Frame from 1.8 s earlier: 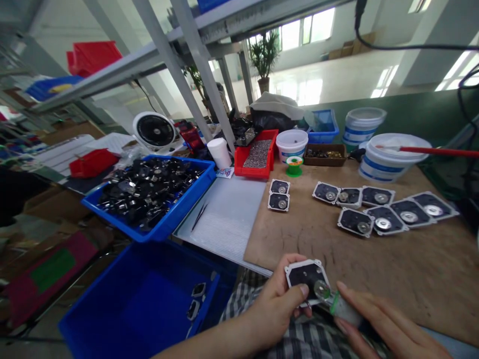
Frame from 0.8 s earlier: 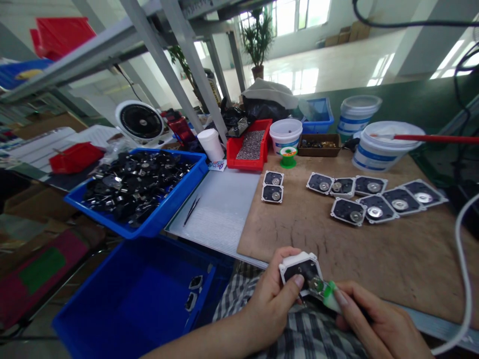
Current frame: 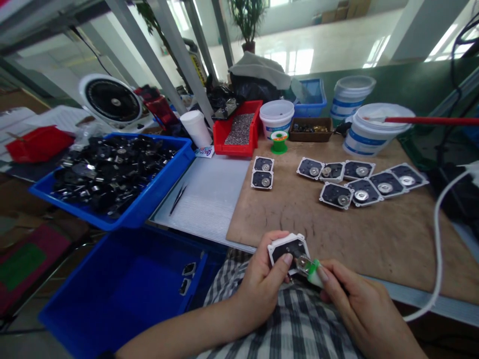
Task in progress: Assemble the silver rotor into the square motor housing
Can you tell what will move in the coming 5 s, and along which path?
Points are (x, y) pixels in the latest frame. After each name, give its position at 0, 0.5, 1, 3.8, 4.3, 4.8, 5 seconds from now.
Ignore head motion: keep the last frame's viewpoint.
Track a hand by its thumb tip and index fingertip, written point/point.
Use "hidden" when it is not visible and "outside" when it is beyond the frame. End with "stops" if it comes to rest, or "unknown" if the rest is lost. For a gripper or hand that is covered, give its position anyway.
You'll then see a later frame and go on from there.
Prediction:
square white motor with black cover: (290, 254) (283, 245) (267, 227) (258, 194) stops
square white motor housing: (310, 169) (310, 169) (310, 169) (290, 263) (292, 258) (292, 260) (282, 261)
black motor cover plate: (310, 169) (310, 169) (310, 169) (290, 262) (292, 257) (292, 259) (282, 261)
green-tipped test connector with white cable: (317, 273) (308, 259) (289, 238) (316, 285) (318, 287) stops
left hand: (291, 254)/(289, 239) (284, 244)/(281, 232) (269, 227)/(267, 216) (288, 275)/(290, 250) (289, 266)/(289, 245) (291, 267)/(290, 247) (288, 263)/(285, 242)
right hand: (321, 272)/(319, 287) (310, 258)/(306, 271) (293, 233)/(292, 248) (327, 308)/(312, 276) unknown

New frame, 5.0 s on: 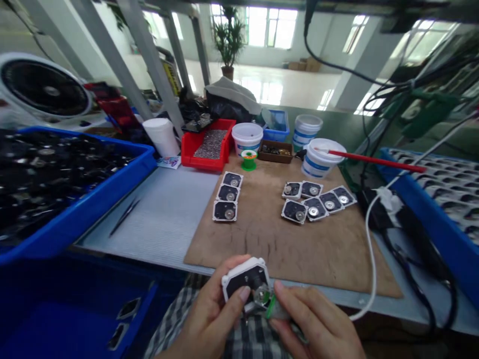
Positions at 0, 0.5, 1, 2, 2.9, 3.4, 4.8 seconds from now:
square white motor housing: (246, 284) (250, 279) (253, 278) (255, 271) stops
black motor cover plate: (246, 284) (249, 279) (252, 278) (255, 269) (253, 270) (253, 270) (259, 268)
green-tipped test connector with white cable: (278, 310) (279, 299) (278, 296) (278, 289) (277, 286) (279, 287) (283, 286)
left hand: (249, 285)/(249, 263) (255, 287)/(254, 264) (254, 286)/(255, 259) (258, 271)/(257, 257) (256, 269)/(255, 256) (255, 271)/(254, 256) (264, 272)/(255, 254)

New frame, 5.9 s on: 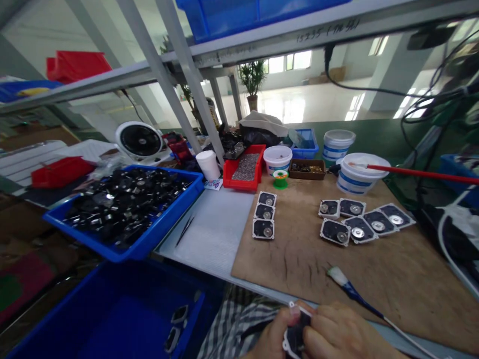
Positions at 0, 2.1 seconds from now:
square white motor housing: (297, 331) (306, 310)
black motor cover plate: (299, 334) (386, 278)
left hand: (299, 306)/(312, 323) (288, 281)/(310, 290)
right hand: (308, 339)/(314, 352) (346, 331)/(329, 307)

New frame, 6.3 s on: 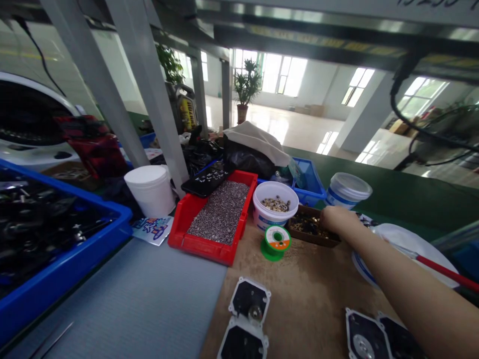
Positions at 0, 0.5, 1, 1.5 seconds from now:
right hand: (320, 220)/(325, 219) (316, 222)/(322, 221) outside unknown

